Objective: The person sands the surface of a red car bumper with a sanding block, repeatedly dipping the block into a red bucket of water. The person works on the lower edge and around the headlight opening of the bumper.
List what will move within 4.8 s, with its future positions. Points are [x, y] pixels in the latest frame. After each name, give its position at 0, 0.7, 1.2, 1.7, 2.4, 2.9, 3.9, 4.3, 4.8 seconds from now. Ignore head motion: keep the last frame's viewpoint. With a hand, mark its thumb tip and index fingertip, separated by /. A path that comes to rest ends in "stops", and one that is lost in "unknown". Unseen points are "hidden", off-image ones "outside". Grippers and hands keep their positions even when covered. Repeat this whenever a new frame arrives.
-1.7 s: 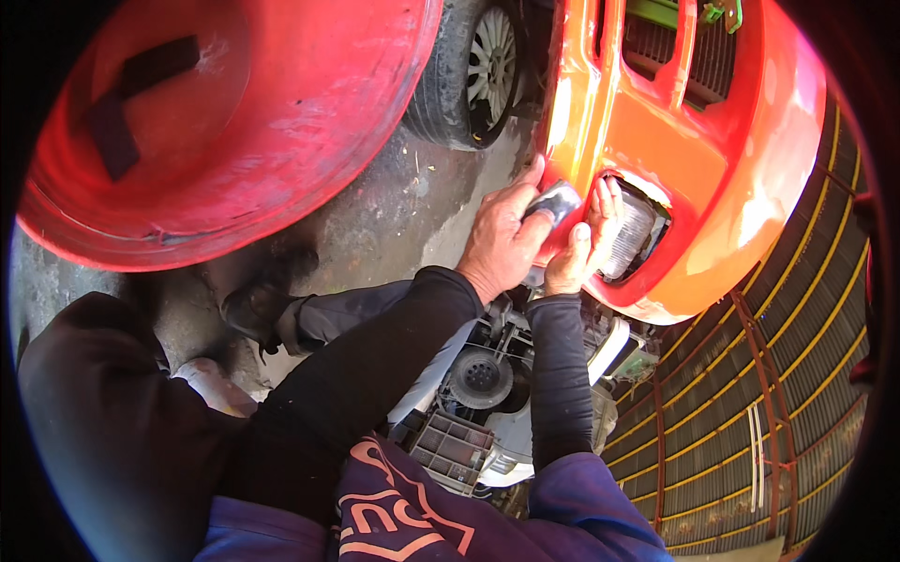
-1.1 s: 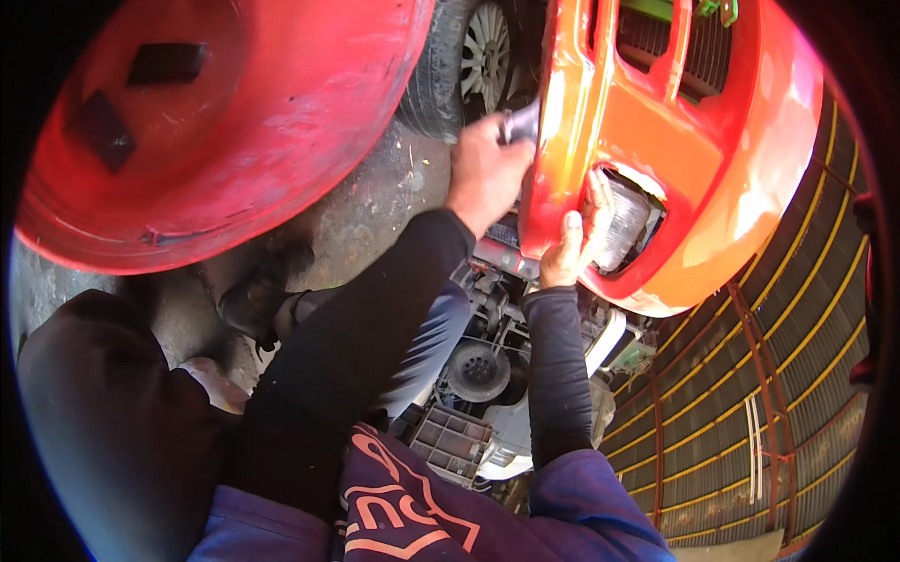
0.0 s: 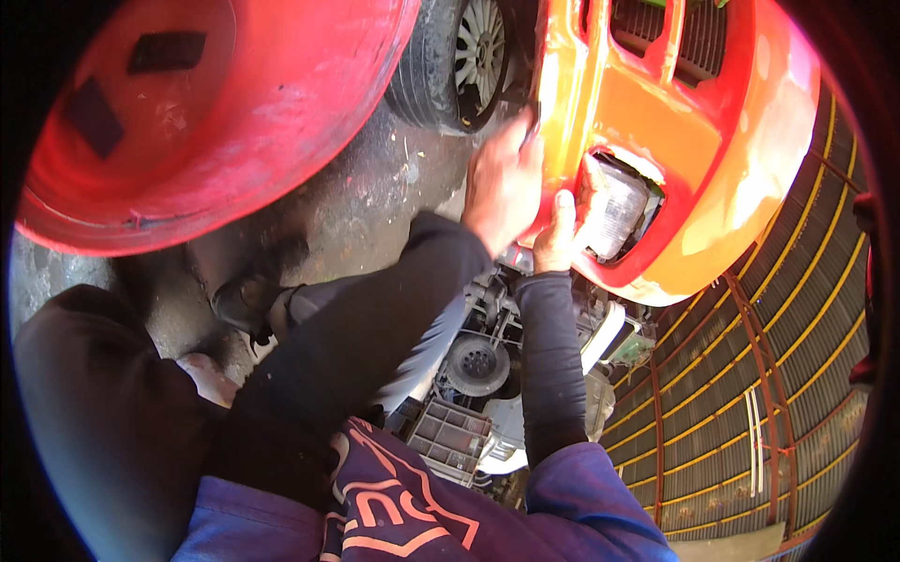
folded dark sandpaper pad: [532, 126] [529, 156] [479, 43] [500, 59] [504, 50] [522, 100] [466, 88] [507, 52] [491, 38]
left hand: [539, 140]/[537, 114] [537, 151]/[534, 119] [496, 62]/[495, 44] [510, 66]/[514, 56] [510, 52]/[513, 48] [553, 93]/[527, 76] [499, 69]/[487, 55] [519, 63]/[523, 62] [518, 45]/[509, 29]
right hand: [554, 190]/[586, 160] [550, 193]/[584, 160] [546, 192]/[583, 161] [553, 196]/[583, 164] [552, 197]/[583, 162] [539, 197]/[580, 159] [529, 184]/[579, 151] [541, 196]/[593, 151] [542, 201]/[593, 151]

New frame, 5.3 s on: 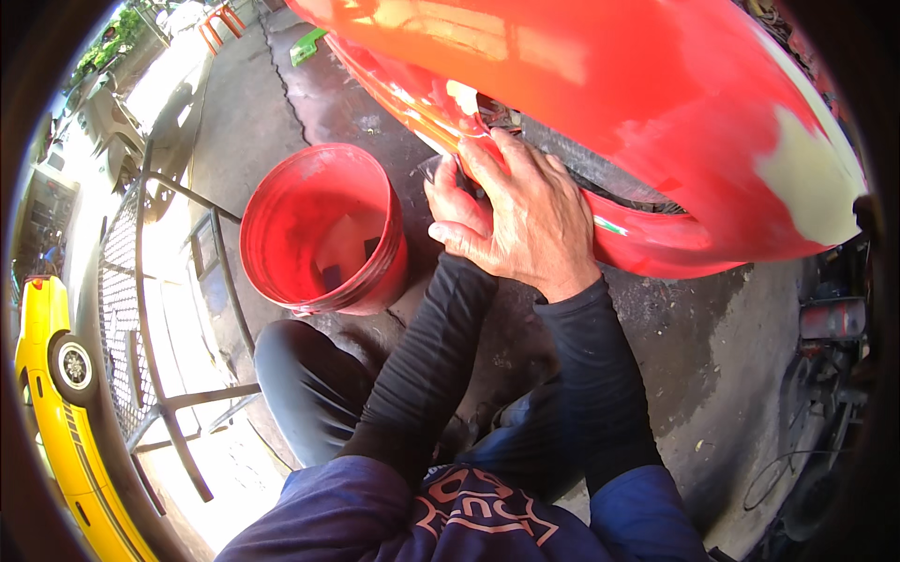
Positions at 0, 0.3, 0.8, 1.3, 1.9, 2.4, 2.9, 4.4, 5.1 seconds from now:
folded dark sandpaper pad: [442, 173] [440, 172] [414, 158] [405, 145] [353, 204] [380, 172] [415, 135] [416, 144] [432, 159]
left hand: [445, 157]/[462, 146] [434, 145]/[459, 132] [435, 148]/[442, 140] [425, 136]/[423, 128] [358, 200]/[365, 195] [373, 284]/[376, 281] [413, 121]/[413, 127] [435, 128]/[437, 128] [441, 138]/[435, 142]
right hand: [441, 227]/[474, 140] [439, 229]/[472, 140] [437, 226]/[470, 139] [437, 226]/[468, 135] [440, 232]/[470, 144] [453, 226]/[491, 145] [477, 215]/[505, 144] [467, 214]/[490, 143] [464, 213]/[485, 143]

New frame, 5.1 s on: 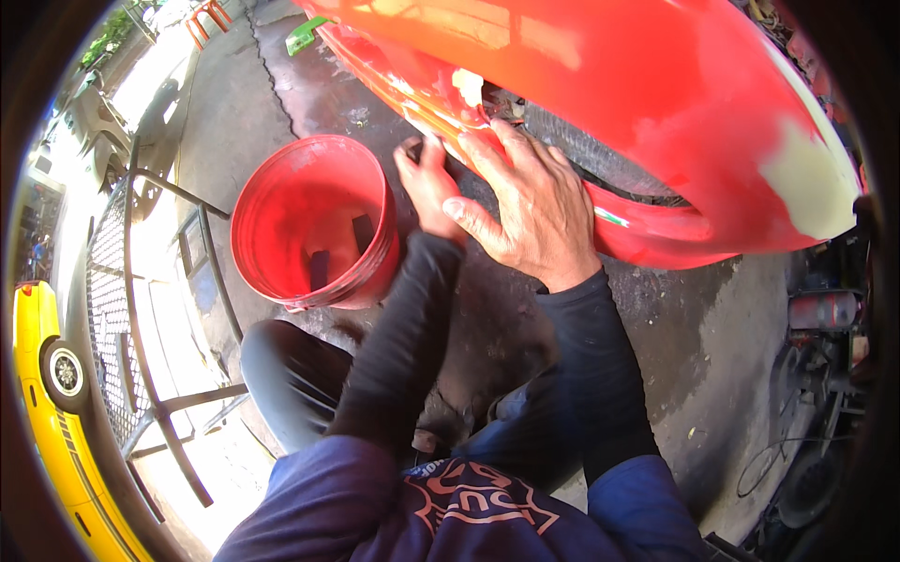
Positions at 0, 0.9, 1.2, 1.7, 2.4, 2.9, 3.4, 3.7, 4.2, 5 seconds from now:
folded dark sandpaper pad: [418, 149] [448, 171] [400, 158] [335, 138] [459, 152] [420, 138] [484, 209] [496, 177] [452, 125] [431, 125]
left hand: [427, 128]/[421, 132] [470, 166]/[464, 166] [396, 143]/[398, 145] [330, 130]/[333, 128] [458, 125]/[449, 134] [447, 126]/[437, 129] [478, 169]/[497, 195] [443, 104]/[460, 120] [520, 165]/[529, 175] [434, 165]/[450, 167]
right hand: [451, 202]/[472, 131] [514, 215]/[523, 174] [473, 250]/[485, 179] [390, 142]/[406, 88] [535, 200]/[542, 144] [520, 202]/[536, 138] [456, 233]/[473, 183] [503, 192]/[524, 205] [467, 136]/[457, 127] [444, 130]/[439, 121]

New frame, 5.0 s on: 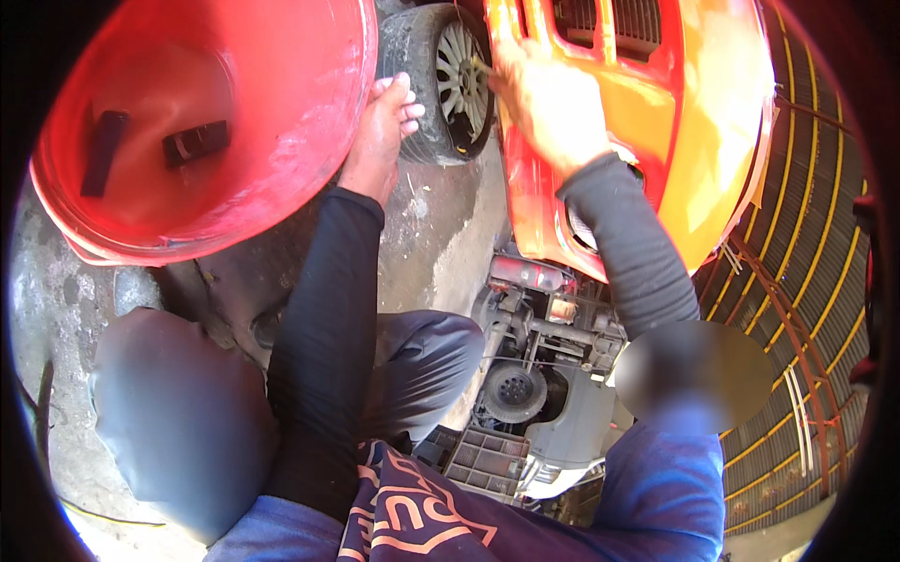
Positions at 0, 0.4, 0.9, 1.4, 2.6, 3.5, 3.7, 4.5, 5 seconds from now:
folded dark sandpaper pad: [492, 73] [488, 78] [500, 183] [500, 138] hidden hidden hidden [563, 143] [509, 80]
left hand: [405, 78]/[403, 86] [401, 70]/[401, 79] [403, 73]/[404, 80] [406, 71]/[406, 79] [533, 154]/[496, 130] [545, 161]/[501, 136] [551, 152]/[500, 118] [521, 94]/[505, 99] [465, 56]/[468, 49]
right hand: [503, 94]/[509, 84] [490, 84]/[491, 79] [511, 190]/[513, 172] [507, 135]/[505, 127] [510, 253]/[515, 237] [521, 250]/[528, 243] [519, 252]/[524, 242] [542, 157]/[559, 134] [510, 91]/[520, 81]

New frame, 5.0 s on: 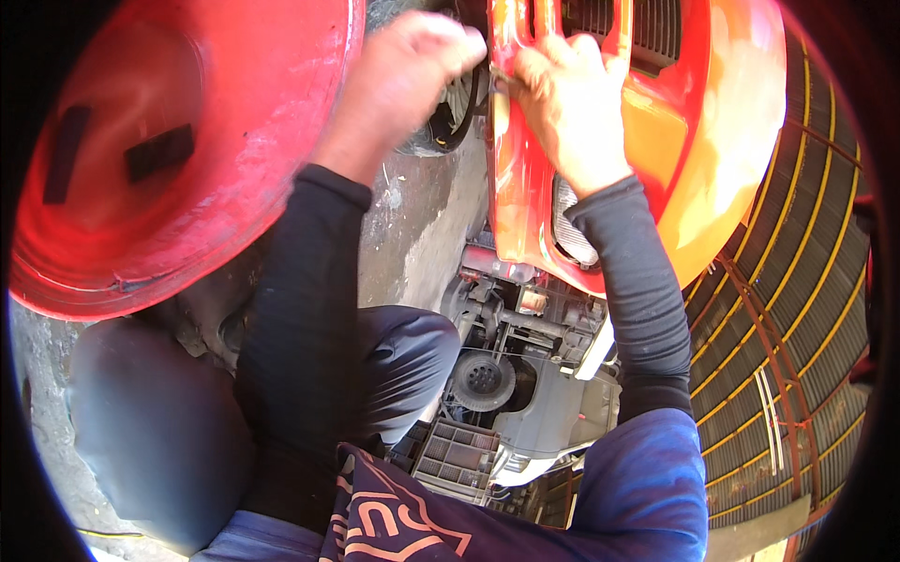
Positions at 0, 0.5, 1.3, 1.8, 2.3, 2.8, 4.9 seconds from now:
folded dark sandpaper pad: [506, 81] [504, 118] [508, 58] [504, 158] [483, 146] [470, 217] [386, 247]
left hand: [462, 52]/[465, 43] [320, 9]/[337, 1] [317, 7]/[330, 1] [301, 10]/outside [370, 20]/outside [325, 10]/outside outside/[488, 12]
right hand: [505, 93]/[517, 84] [515, 102]/[519, 102] [513, 68]/[524, 68] [514, 155]/[520, 152] [500, 145]/[504, 138] [483, 219]/[483, 210] [401, 245]/[382, 232]

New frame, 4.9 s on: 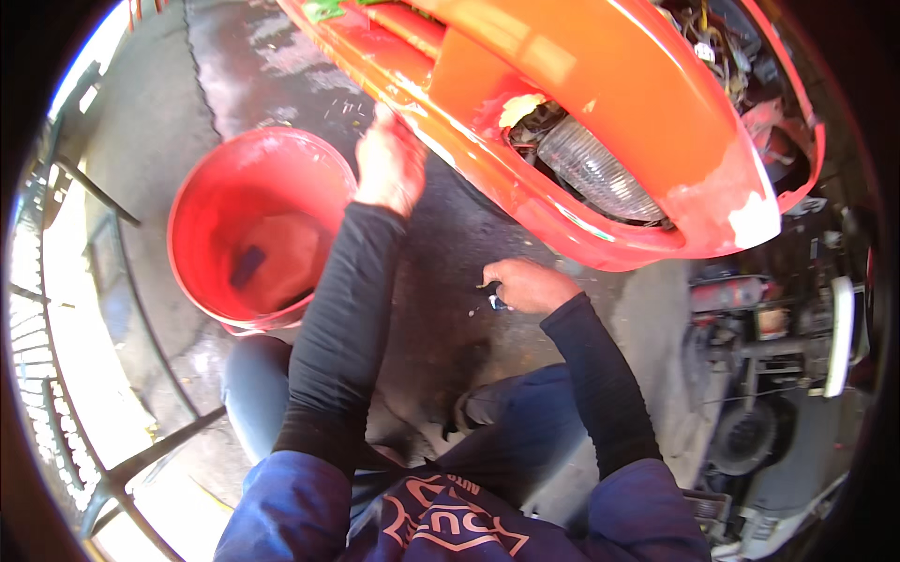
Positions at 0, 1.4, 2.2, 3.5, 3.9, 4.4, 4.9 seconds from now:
folded dark sandpaper pad: [496, 295] [471, 253] [421, 205] [456, 211] [443, 218] [450, 237] [417, 212]
left hand: [376, 101]/[408, 94] [409, 135]/[455, 153] [419, 189]/[418, 187] [445, 209]/[452, 203] [411, 207]/[410, 198] [455, 263]/[452, 220] [421, 181]/[429, 175]
right hand: [507, 290]/[491, 284] [477, 252]/[464, 240] [444, 239]/[443, 210] [453, 236]/[457, 216] [477, 230]/[472, 232] [466, 237]/[453, 237] [488, 226]/[464, 237]

